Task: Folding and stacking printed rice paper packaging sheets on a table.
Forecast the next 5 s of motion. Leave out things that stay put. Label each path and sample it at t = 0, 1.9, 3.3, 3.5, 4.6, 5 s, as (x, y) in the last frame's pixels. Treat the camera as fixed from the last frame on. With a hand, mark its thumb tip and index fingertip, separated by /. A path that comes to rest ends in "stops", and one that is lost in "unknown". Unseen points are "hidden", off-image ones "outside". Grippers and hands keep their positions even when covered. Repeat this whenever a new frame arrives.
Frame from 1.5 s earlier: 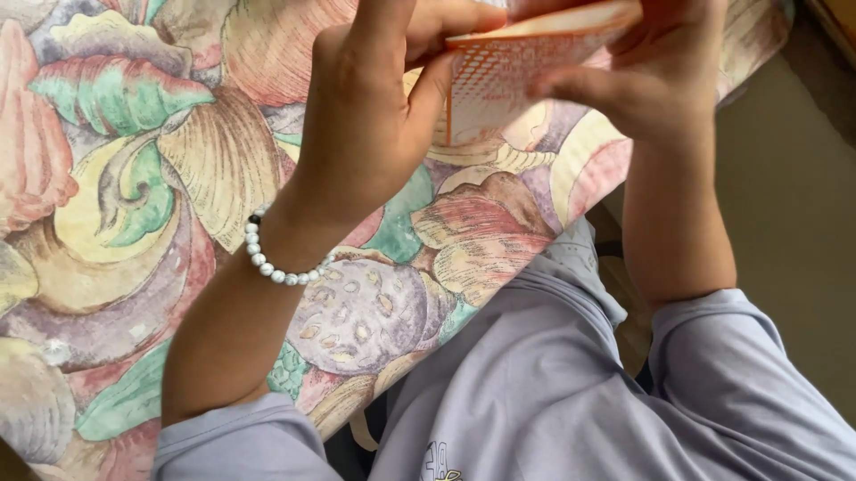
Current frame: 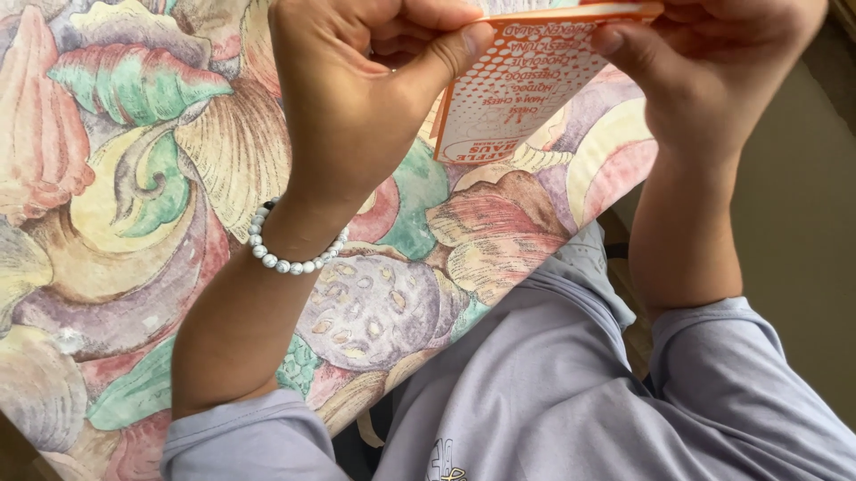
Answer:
folded orange Waffle Haus wrapper: (528, 83) (547, 92) (527, 121) stops
right hand: (600, 36)/(640, 4) (500, 145)/(505, 134) (590, 153)/(572, 146) (580, 168)/(577, 143) (598, 149)/(584, 139) (599, 149)/(584, 139)

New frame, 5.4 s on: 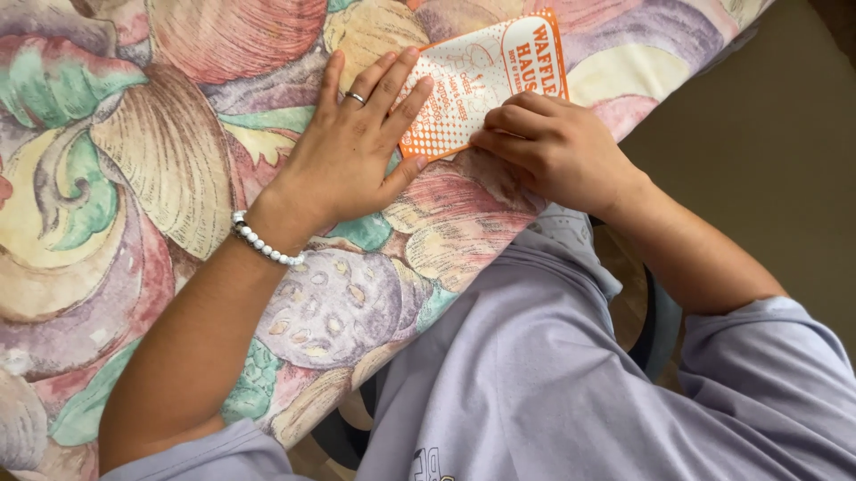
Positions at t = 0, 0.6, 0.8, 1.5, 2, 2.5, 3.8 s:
left hand: (428, 159)/(433, 80) (429, 163)/(435, 87) (428, 160)/(433, 79) (432, 159)/(436, 78) (431, 159)/(434, 81) (438, 136)/(423, 91) outside
right hand: (484, 147)/(473, 137) (491, 94)/(461, 52) (438, 70)/(421, 40) (476, 113)/(467, 57) (483, 88)/(470, 32) (514, 35)/(512, 10) unknown

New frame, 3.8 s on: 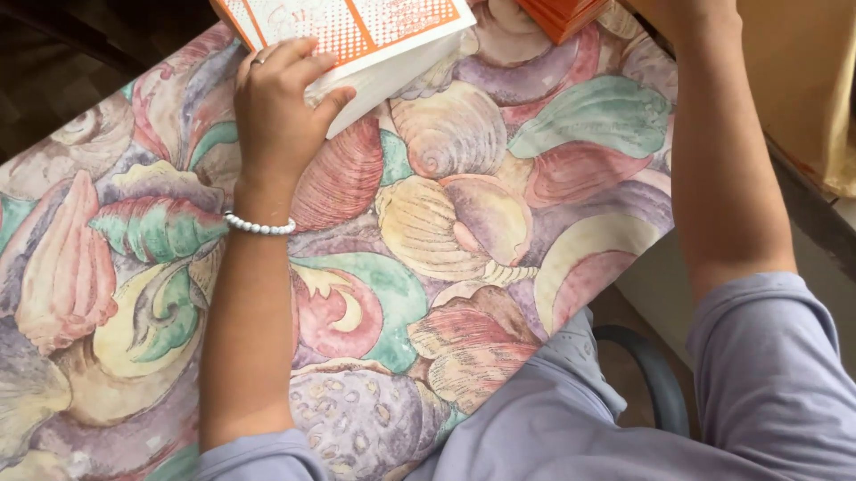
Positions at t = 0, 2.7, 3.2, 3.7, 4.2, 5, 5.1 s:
two-panel printed Waffle Haus sheet: (354, 21) hidden hidden (517, 221) (518, 209) (527, 211) (529, 216)
left hand: (351, 89)/(332, 49) (331, 105)/(294, 91) unknown

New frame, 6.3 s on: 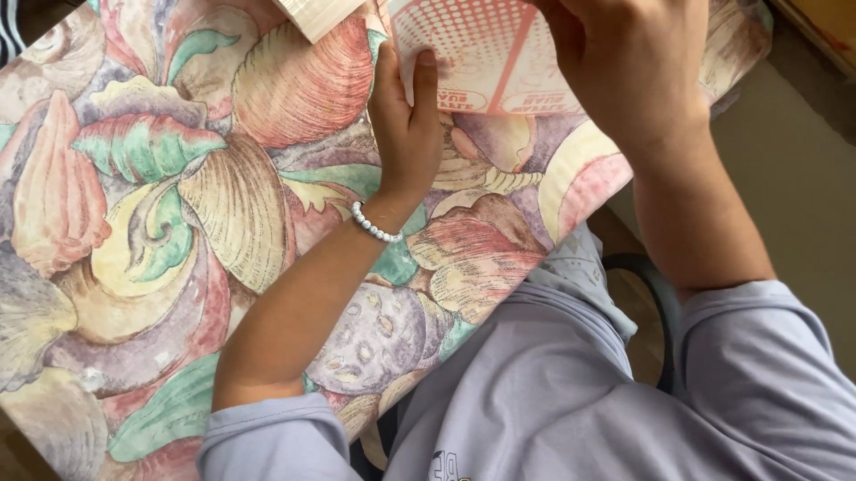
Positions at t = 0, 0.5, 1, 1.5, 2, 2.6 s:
two-panel printed Waffle Haus sheet: (516, 48) (528, 166) (488, 180) (487, 175) (483, 171) (482, 171)
left hand: (424, 58)/(433, 58) (428, 173)/(429, 164) (406, 124)/(408, 104) (403, 114)/(400, 114) (391, 102)/(380, 125) (395, 116)/(380, 148)

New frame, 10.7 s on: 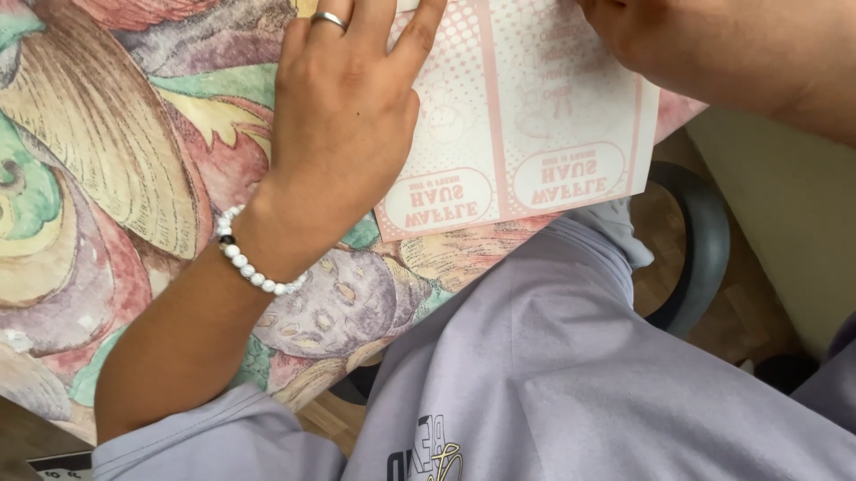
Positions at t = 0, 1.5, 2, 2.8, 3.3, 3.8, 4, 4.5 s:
two-panel printed Waffle Haus sheet: (495, 96) (493, 103) (492, 102) (485, 128) (486, 125) (485, 127) (488, 124) (492, 125)
left hand: (378, 75)/outside (376, 41)/(441, 33) (368, 37)/(457, 4) (359, 73)/(392, 10) (367, 83)/outside (357, 70)/(406, 2) (360, 69)/(412, 6) (498, 80)/outside

